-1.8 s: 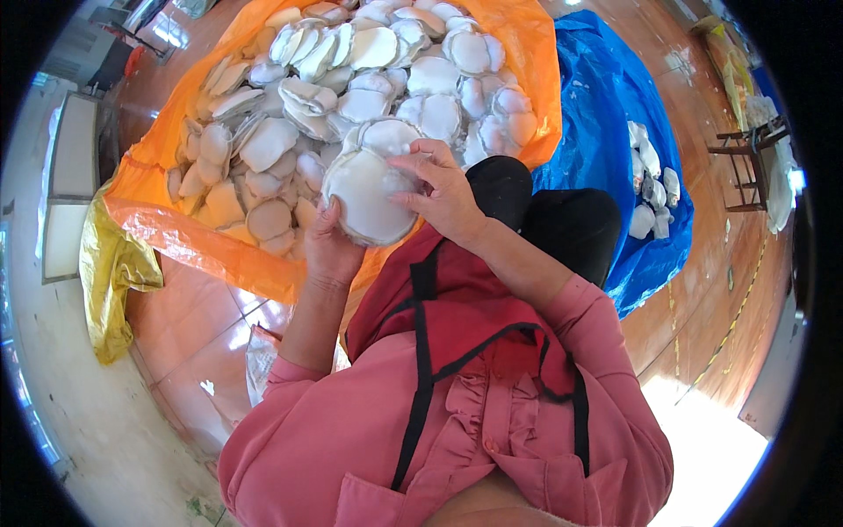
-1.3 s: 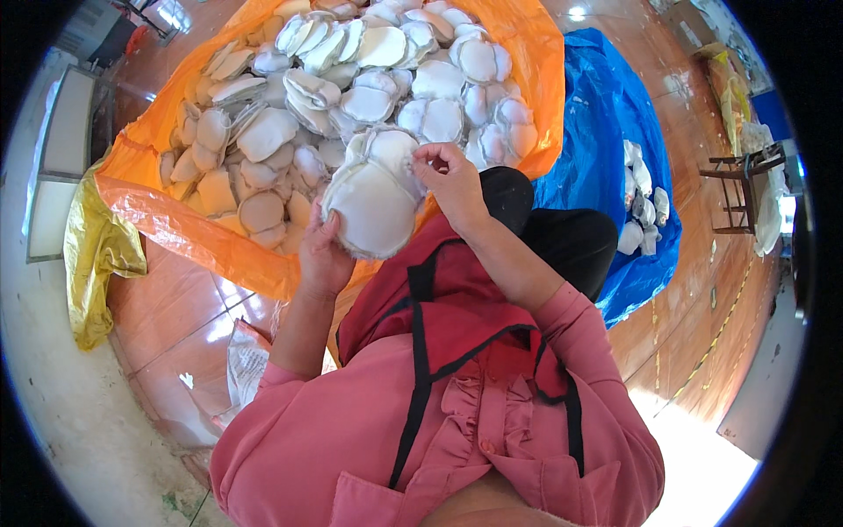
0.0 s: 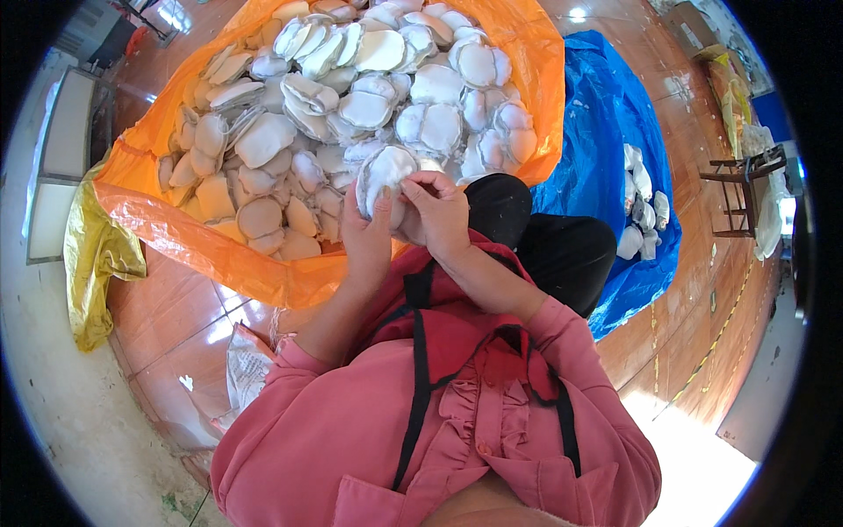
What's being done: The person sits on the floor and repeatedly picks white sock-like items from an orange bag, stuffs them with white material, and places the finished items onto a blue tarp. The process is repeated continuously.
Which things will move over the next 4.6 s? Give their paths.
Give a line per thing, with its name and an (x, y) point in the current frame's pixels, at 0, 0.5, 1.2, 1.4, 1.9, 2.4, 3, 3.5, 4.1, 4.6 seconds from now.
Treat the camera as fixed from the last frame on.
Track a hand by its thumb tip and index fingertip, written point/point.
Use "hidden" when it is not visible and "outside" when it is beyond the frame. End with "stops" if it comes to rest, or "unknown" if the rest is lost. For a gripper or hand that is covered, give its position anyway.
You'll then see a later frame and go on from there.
white padded fabric piece: (391, 187) (401, 191) (389, 188) (387, 187) (366, 189) (378, 214) (388, 199) (393, 188) (372, 187) (417, 179)
left hand: (384, 195)/(368, 178) (393, 217)/(380, 189) (377, 210)/(364, 188) (376, 219)/(357, 190) (324, 220)/(309, 185) (324, 220)/(325, 192) (365, 191)/(364, 179) (385, 210)/(368, 186) (351, 197)/(337, 177) (384, 195)/(380, 174)
right hand: (405, 186)/(407, 179) (400, 237)/(397, 235) (400, 205)/(403, 202) (387, 234)/(382, 227) (453, 181)/(443, 164) (430, 204)/(414, 187) (406, 189)/(399, 172) (405, 215)/(403, 199) (415, 233)/(416, 186) (432, 192)/(431, 174)

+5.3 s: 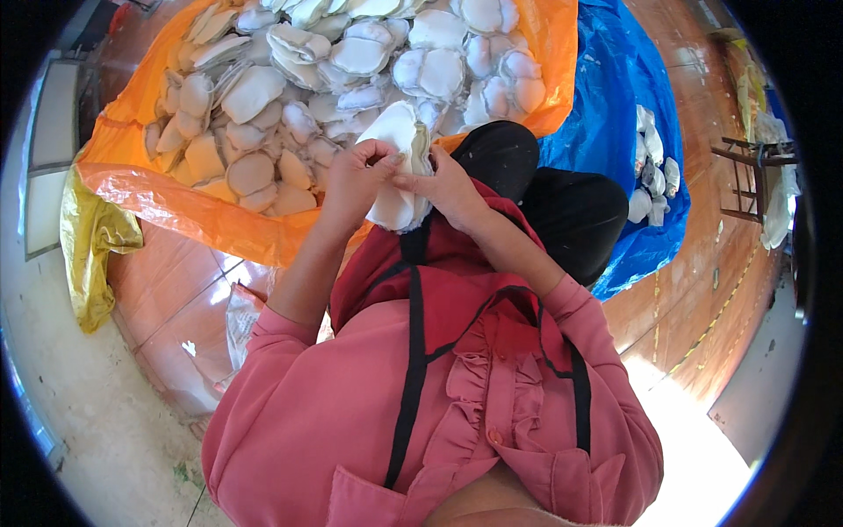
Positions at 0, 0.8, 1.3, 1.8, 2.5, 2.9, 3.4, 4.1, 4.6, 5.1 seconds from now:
white padded fabric piece: (399, 165) (403, 173) (403, 159) (405, 145) (400, 154) (398, 164) (394, 174) (392, 191) (367, 181) (390, 229)
left hand: (397, 159)/(396, 157) (380, 153)/(383, 158) (405, 192)/(400, 182) (389, 165)/(378, 149) (393, 152)/(393, 138) (391, 171)/(391, 145) (388, 187)/(388, 168) (384, 211)/(378, 195) (352, 193)/(361, 179) (386, 227)/(403, 222)
right hand: (394, 176)/(409, 153) (420, 164)/(426, 153) (412, 169)/(423, 156) (408, 166)/(434, 130) (402, 171)/(428, 128) (401, 175)/(418, 134) (402, 184)/(406, 141) (402, 197)/(393, 151) (434, 148)/(424, 134) (402, 175)/(389, 180)

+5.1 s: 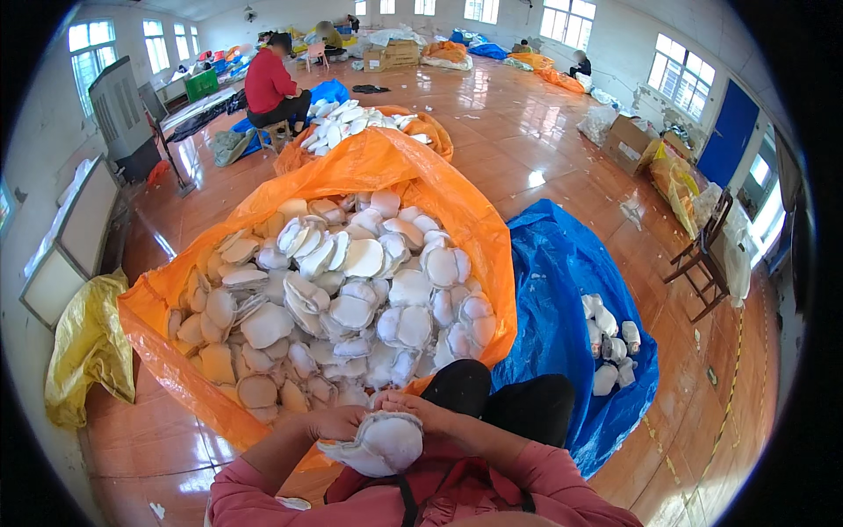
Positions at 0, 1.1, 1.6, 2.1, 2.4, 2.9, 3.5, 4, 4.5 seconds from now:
white padded fabric piece: (377, 443) (389, 451) (399, 437) (400, 457) (391, 460) (391, 466) (381, 475) (394, 468) (404, 454)
left hand: (374, 441)/(387, 438) (385, 443)/(399, 432) (394, 421)/(401, 412) (400, 440)/(410, 439) (392, 454)/(395, 442) (376, 468)/(390, 456) (349, 484)/(379, 462) (375, 472)/(391, 443) (405, 462)/(410, 423)
right hand: (385, 405)/(376, 409) (397, 423)/(395, 436) (445, 429)/(404, 410) (419, 451)/(399, 435) (404, 449)/(396, 438) (417, 469)/(397, 454) (411, 475)/(383, 457) (411, 461)/(401, 442) (406, 451)/(402, 438)

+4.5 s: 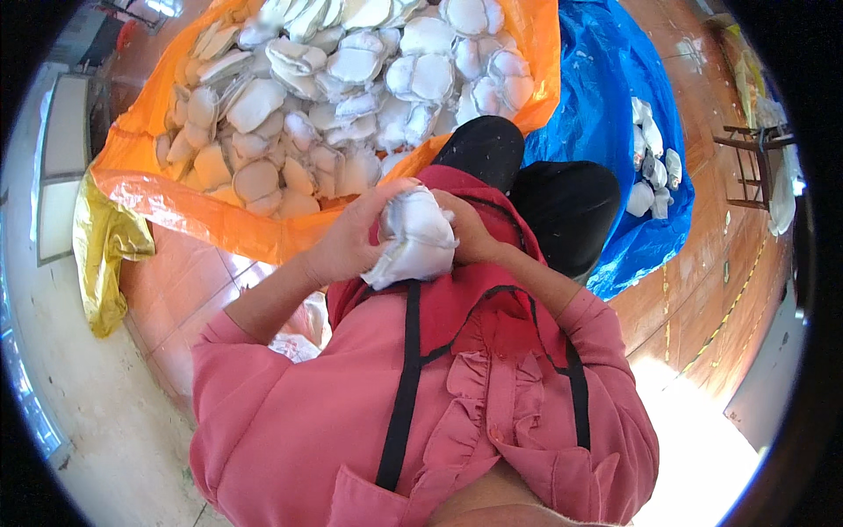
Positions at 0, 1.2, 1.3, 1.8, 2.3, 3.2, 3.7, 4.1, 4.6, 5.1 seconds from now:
white padded fabric piece: (412, 237) (423, 238) (422, 238) (413, 245) (421, 257) (425, 255) (425, 250) (427, 254) (426, 251) (424, 245)
left hand: (411, 251)/(418, 195) (417, 242)/(432, 188) (415, 239)/(426, 188) (396, 244)/(406, 219) (392, 274)/(400, 263) (402, 287)/(415, 259) (397, 282)/(406, 257) (393, 268)/(391, 265) (390, 271)/(398, 265) (391, 271)/(402, 262)
right hand: (416, 233)/(411, 215) (451, 228)/(418, 208) (449, 231)/(420, 212) (429, 239)/(414, 220) (456, 273)/(429, 260) (460, 277)/(426, 246) (454, 269)/(426, 237) (420, 231)/(410, 219) (420, 215)/(413, 215) (416, 229)/(415, 215)

